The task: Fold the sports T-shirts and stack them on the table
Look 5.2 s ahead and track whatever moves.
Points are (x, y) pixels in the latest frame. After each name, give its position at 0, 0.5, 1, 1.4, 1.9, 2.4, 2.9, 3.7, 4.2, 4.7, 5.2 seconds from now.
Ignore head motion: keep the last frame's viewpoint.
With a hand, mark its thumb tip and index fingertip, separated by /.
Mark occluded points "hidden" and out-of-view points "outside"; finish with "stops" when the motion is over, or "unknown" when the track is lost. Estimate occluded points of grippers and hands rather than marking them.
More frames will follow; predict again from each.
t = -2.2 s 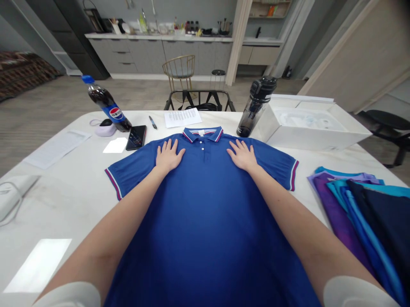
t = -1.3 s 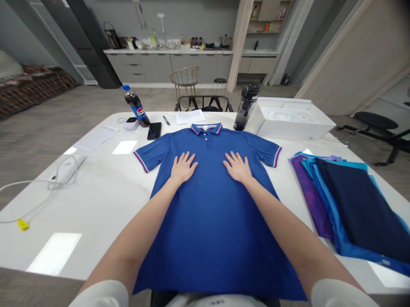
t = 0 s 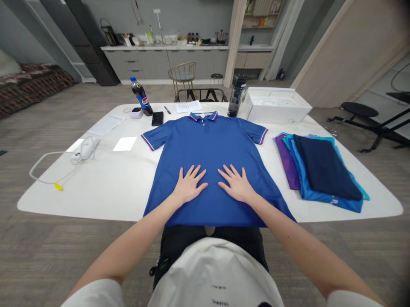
blue polo shirt with striped trim: (209, 164) (209, 164) (209, 164) (209, 164) (209, 164) (209, 164) (213, 160) (210, 154) (205, 163) stops
left hand: (205, 183)/(204, 170) (194, 206)/(194, 188) (185, 209)/(186, 192) (210, 169)/(209, 157) (201, 155)/(200, 147) (208, 132)/(205, 129) (227, 116)/(226, 117) (214, 109)/(215, 112) (204, 128)/(202, 127) (187, 129)/(191, 124) (191, 128)/(191, 129)
right hand: (222, 181)/(221, 169) (242, 203)/(240, 187) (261, 213)/(261, 195) (225, 168)/(225, 159) (227, 159)/(226, 151) (233, 139)/(234, 136) (259, 126)/(262, 128) (208, 98)/(212, 105) (227, 125)/(222, 122) (221, 110)/(218, 112) (222, 116)/(219, 117)

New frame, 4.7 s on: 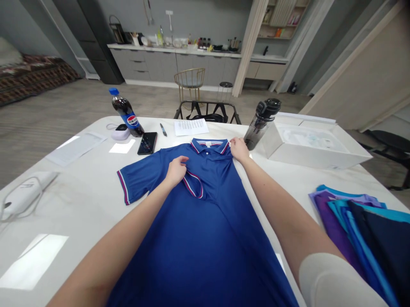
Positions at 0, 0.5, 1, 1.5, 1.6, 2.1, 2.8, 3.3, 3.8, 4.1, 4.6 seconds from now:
blue polo shirt with striped trim: (204, 220) (203, 219) (203, 217) (206, 220) (206, 220) (206, 220) (200, 234) (199, 240) (196, 251) (194, 242) (193, 243)
left hand: (185, 167)/(191, 159) (190, 167)/(191, 166) (195, 160)/(196, 157) (213, 173)/(208, 162) (213, 174)/(207, 162) (213, 174)/(211, 163) (234, 213)/(237, 210) (244, 228)/(247, 225) (215, 233)/(220, 228) outside outside
right hand: (234, 141)/(230, 141) (235, 150)/(230, 149) (236, 142)/(235, 143) (222, 158)/(224, 151) (223, 157)/(227, 150) (224, 157)/(227, 154) (257, 262)/(258, 250) outside outside outside outside

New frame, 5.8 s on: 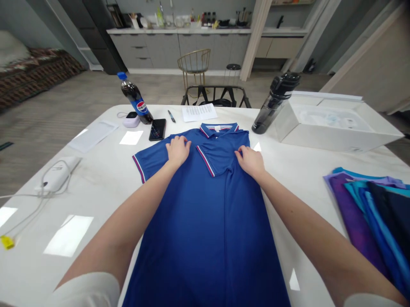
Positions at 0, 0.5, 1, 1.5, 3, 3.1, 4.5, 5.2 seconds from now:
blue polo shirt with striped trim: (204, 209) (203, 198) (201, 198) (214, 202) (223, 222) (223, 222) (231, 262) (233, 259)
left hand: (187, 142)/(185, 143) (137, 158)/(134, 159) (186, 120)/(177, 127) (203, 141)/(206, 138) (220, 179)/(218, 166) (220, 180)/(218, 166) outside outside
right hand: (236, 151)/(237, 151) (174, 137)/(173, 133) (191, 124)/(190, 124) (233, 152)/(238, 155) (232, 180)/(232, 168) (231, 184)/(231, 171) (221, 252)/(218, 250) outside/(228, 282)

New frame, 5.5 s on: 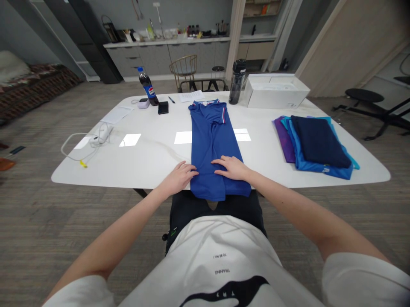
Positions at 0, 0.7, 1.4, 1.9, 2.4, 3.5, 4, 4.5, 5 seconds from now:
blue polo shirt with striped trim: (215, 147) (215, 146) (213, 130) (213, 125) (212, 122) (210, 119) stops
left hand: (191, 177)/(200, 176) (197, 184)/(200, 187) (199, 130)/(194, 131) (200, 121)/(198, 121) (196, 104)/(194, 104) (207, 108)/(203, 104) (208, 117)/(211, 115) (210, 128)/(207, 122) (193, 138)/(198, 135)
right hand: (216, 171)/(213, 163) (246, 180)/(244, 183) (228, 129)/(233, 131) (230, 122)/(232, 125) (225, 103)/(227, 104) (209, 107)/(210, 104) (212, 115)/(214, 113) (215, 126)/(217, 120) (230, 136)/(228, 133)

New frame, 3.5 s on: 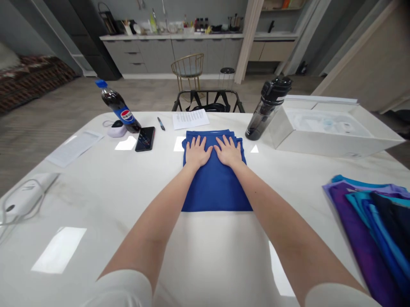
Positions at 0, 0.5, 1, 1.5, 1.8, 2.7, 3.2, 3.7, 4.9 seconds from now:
blue polo shirt with striped trim: (215, 172) (215, 172) (215, 172) (216, 177) (217, 184) (219, 228) (219, 233) outside outside
stack of folded navy, blue and purple T-shirts: (381, 235) (381, 235) (381, 235) (381, 235) (381, 235) (381, 235) (381, 235) (381, 235) outside
left hand: (212, 147)/(205, 138) (211, 171)/(217, 163) (214, 201)/(209, 182) (181, 223)/(192, 210) (176, 233)/(189, 227) (192, 187)/(182, 177) (195, 185)/(194, 179) outside outside/(379, 233)
right hand: (214, 146)/(217, 139) (219, 167)/(221, 158) (223, 198)/(227, 180) (251, 226)/(245, 211) (255, 234)/(248, 227) (240, 189)/(252, 179) (252, 193)/(253, 189) unknown

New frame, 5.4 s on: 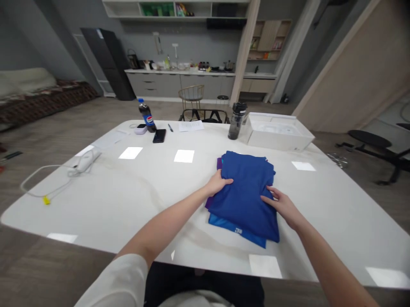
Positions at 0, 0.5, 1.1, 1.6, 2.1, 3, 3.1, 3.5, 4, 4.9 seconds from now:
blue polo shirt with striped trim: (245, 192) (123, 171) (118, 167) (111, 153) (230, 194) (215, 202) (214, 205) (210, 201) (205, 193) (200, 193)
stack of folded navy, blue and purple T-shirts: (241, 200) (118, 178) (107, 166) stops
left hand: (236, 180)/(229, 172) (112, 162)/(109, 160) (116, 144)/(116, 144) (154, 133)/(158, 134) (235, 202)/(234, 205) (181, 150)/(185, 151) (173, 155)/(173, 152) (188, 152)/(189, 151) (189, 155)/(189, 150) (178, 161)/(175, 156)
right hand: (261, 195)/(264, 187) (132, 177)/(139, 163) (143, 168)/(144, 170) (191, 155)/(193, 158) (236, 178)/(238, 178) (226, 167)/(225, 168) (219, 168)/(218, 167) (197, 164)/(199, 160) (196, 153)/(200, 155) (185, 155)/(184, 154)

